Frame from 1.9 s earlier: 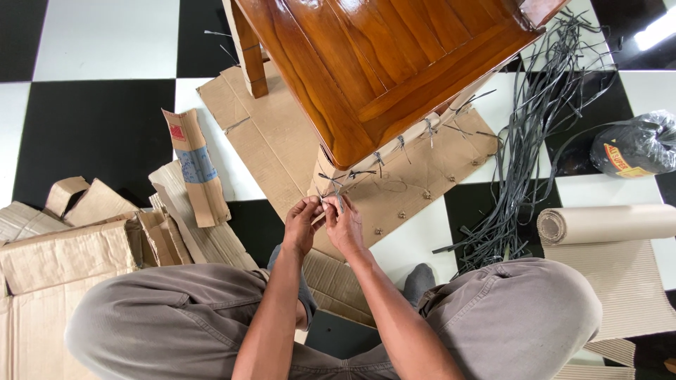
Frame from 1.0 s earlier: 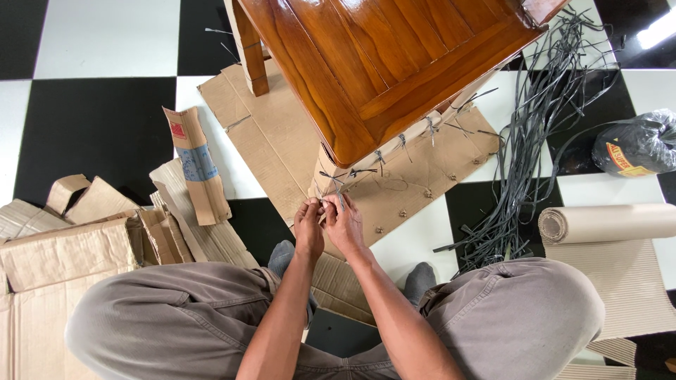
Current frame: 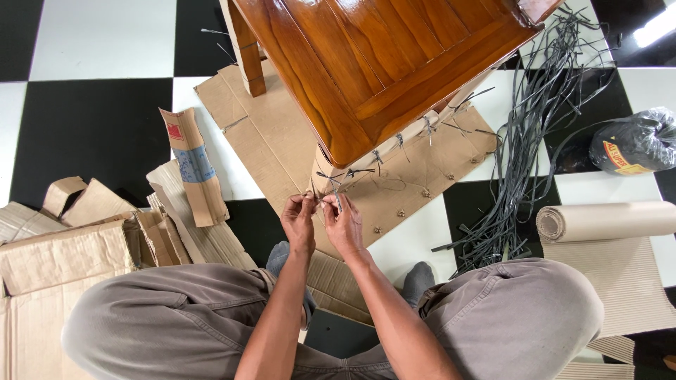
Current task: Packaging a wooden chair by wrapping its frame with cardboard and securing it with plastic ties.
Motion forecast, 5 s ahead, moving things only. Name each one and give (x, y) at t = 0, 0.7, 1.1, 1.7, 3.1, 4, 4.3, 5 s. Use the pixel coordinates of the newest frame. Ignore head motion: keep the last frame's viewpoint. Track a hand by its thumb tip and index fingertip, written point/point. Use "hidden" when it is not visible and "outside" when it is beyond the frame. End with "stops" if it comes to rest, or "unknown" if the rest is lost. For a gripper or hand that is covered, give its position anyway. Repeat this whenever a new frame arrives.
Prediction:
left hand: (310, 194)/(307, 198) (303, 182)/(301, 188) (299, 180)/(296, 186) (301, 188)/(299, 193) (327, 206)/(322, 213) (322, 215)/(329, 212) (322, 213)/(329, 212) (321, 207)/(327, 210)
right hand: (323, 205)/(324, 201) (325, 197)/(330, 199) (329, 199)/(332, 201) (338, 196)/(337, 198) (319, 215)/(320, 220) (326, 200)/(330, 201) (326, 200)/(329, 203) (322, 202)/(317, 195)

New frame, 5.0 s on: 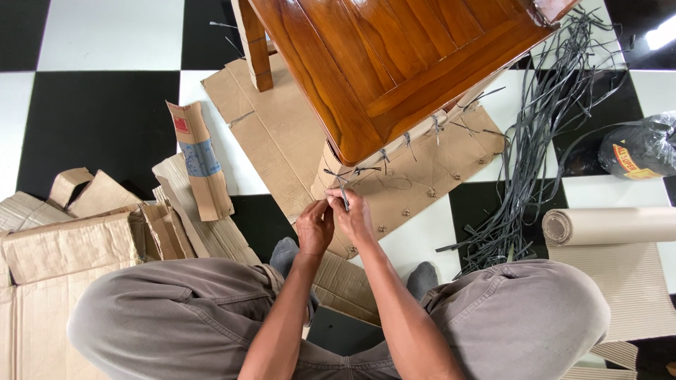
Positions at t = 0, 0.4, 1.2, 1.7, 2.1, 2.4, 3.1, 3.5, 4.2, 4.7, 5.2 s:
left hand: (328, 205)/(334, 208) (322, 208)/(329, 204) (323, 196)/(324, 200) (326, 195)/(326, 198) (326, 197)/(326, 199) (325, 197)/(326, 199) (323, 195)/(325, 195) (324, 199)/(326, 194) (322, 196)/(324, 193) stops
right hand: (329, 199)/(324, 193) (338, 200)/(327, 194) (333, 201)/(330, 199) (333, 199)/(333, 195) (335, 201)/(331, 196) (333, 202)/(327, 198) (330, 204)/(328, 201) (332, 200)/(329, 197) (331, 198)/(331, 195) (336, 199)/(336, 197) (335, 204)/(336, 204)

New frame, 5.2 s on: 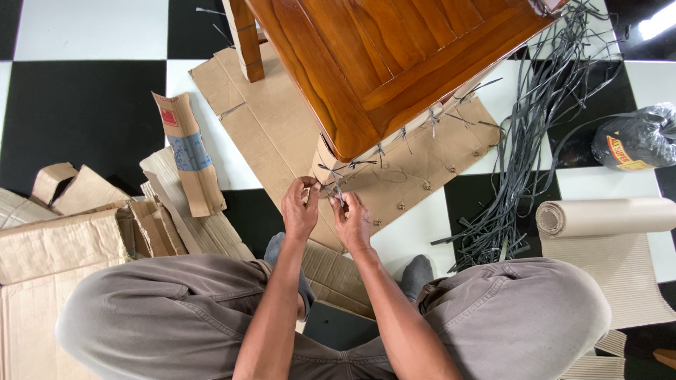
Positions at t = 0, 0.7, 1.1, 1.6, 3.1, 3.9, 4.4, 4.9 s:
thin black plastic tie: hidden hidden hidden hidden hidden (473, 252) (451, 225) (416, 212)
left hand: (317, 186)/(317, 184) (316, 182)/(315, 183) (334, 198)/(331, 202) (388, 227)/(384, 227) (414, 241)/(411, 241) (411, 241)/(409, 241) (418, 234)/(416, 235) (417, 216)/(416, 217)
right hand: (332, 199)/(333, 199) (329, 208)/(333, 212) (344, 222)/(347, 225) (397, 228)/(398, 227) (458, 255)/(460, 250) (464, 257)/(475, 249) (446, 229)/(451, 219) (415, 226)/(417, 224)

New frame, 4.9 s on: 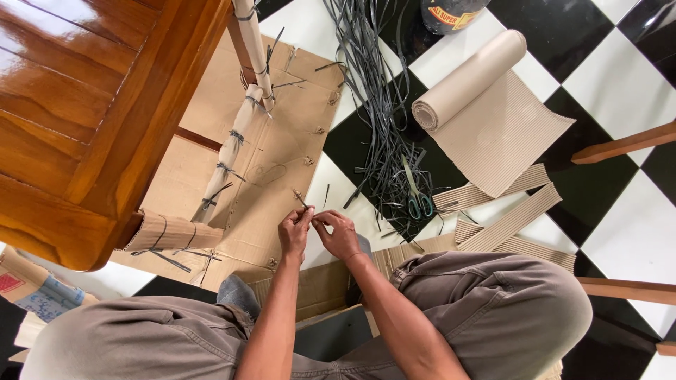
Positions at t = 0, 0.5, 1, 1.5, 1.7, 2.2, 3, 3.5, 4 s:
thin black plastic tie: (307, 208) (318, 212) (309, 220) (253, 244) (234, 245) (220, 243) (224, 221) (226, 240) (232, 247)
left hand: (312, 210)/(313, 210) (301, 199)/(301, 202) (305, 212)/(304, 216) (234, 240)/(239, 243) (203, 257)/(209, 258) (180, 237)/(180, 234) (196, 224)/(197, 219) (209, 249)/(208, 248) (229, 242)/(226, 246)
right hand: (314, 222)/(314, 219) (331, 222)/(334, 222) (311, 224)/(312, 213) (268, 249)/(273, 247) (260, 250)/(265, 250) (249, 220)/(252, 225) (267, 215)/(274, 210) (244, 237)/(251, 235) (233, 250)/(235, 248)

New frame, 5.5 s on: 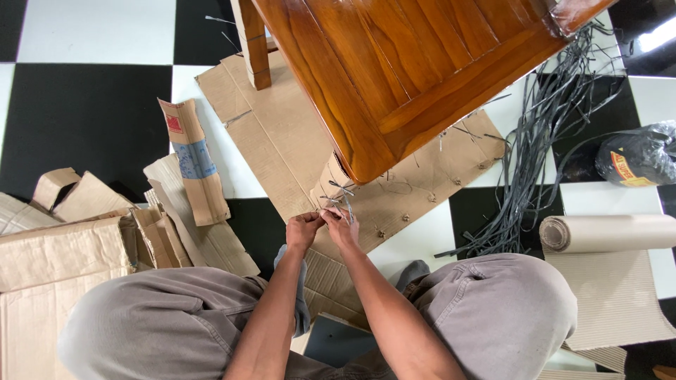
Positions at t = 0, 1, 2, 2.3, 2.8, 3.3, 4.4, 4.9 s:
left hand: (325, 219)/(323, 220) (321, 220)/(322, 218) (323, 210)/(323, 211) (323, 209)/(324, 210) (323, 211)/(324, 212) (325, 215)/(324, 210) (316, 209)/(318, 212) (311, 207)/(314, 208)

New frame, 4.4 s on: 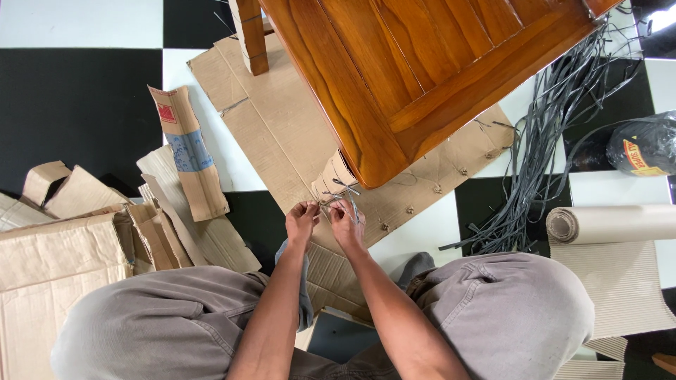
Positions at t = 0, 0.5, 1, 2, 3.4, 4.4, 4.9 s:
left hand: (314, 203)/(316, 206) (308, 201)/(311, 202) (307, 199)/(310, 199) (305, 195)/(309, 195) (325, 214)/(324, 212) (319, 212)/(320, 210) (310, 200)/(319, 203)

